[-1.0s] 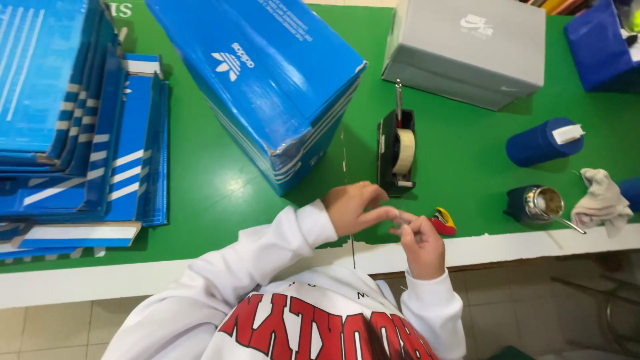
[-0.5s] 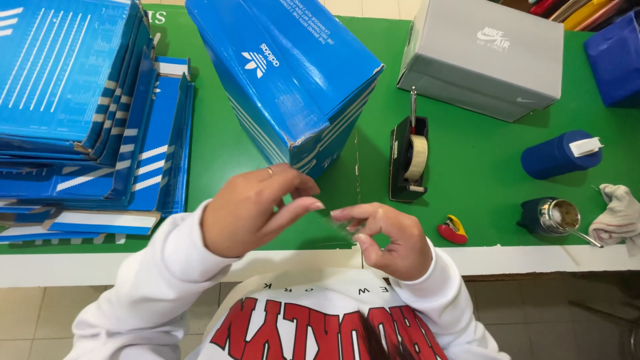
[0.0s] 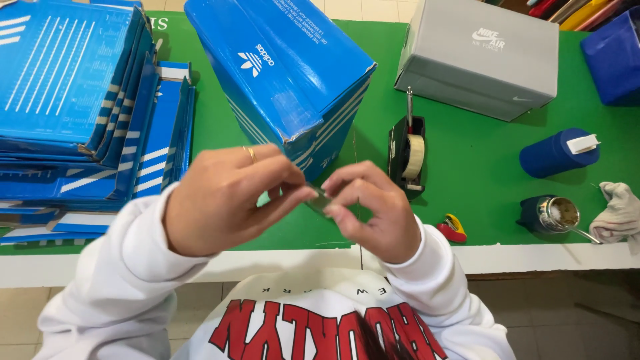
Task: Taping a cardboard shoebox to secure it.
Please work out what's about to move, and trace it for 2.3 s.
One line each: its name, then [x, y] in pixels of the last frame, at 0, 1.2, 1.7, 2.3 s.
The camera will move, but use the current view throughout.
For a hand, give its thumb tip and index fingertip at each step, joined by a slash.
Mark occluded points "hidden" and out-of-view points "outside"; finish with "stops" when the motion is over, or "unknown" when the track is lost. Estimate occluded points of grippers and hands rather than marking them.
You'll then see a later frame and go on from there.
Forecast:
strip of clear tape: [318, 200] [309, 131] hidden hidden
left hand: [308, 198]/[293, 191] [304, 106]/[291, 57] [321, 160]/[323, 123] [320, 151]/[324, 126]
right hand: [333, 208]/[336, 210] [326, 139]/[324, 150] [316, 150]/[323, 159] [308, 156]/[306, 160]

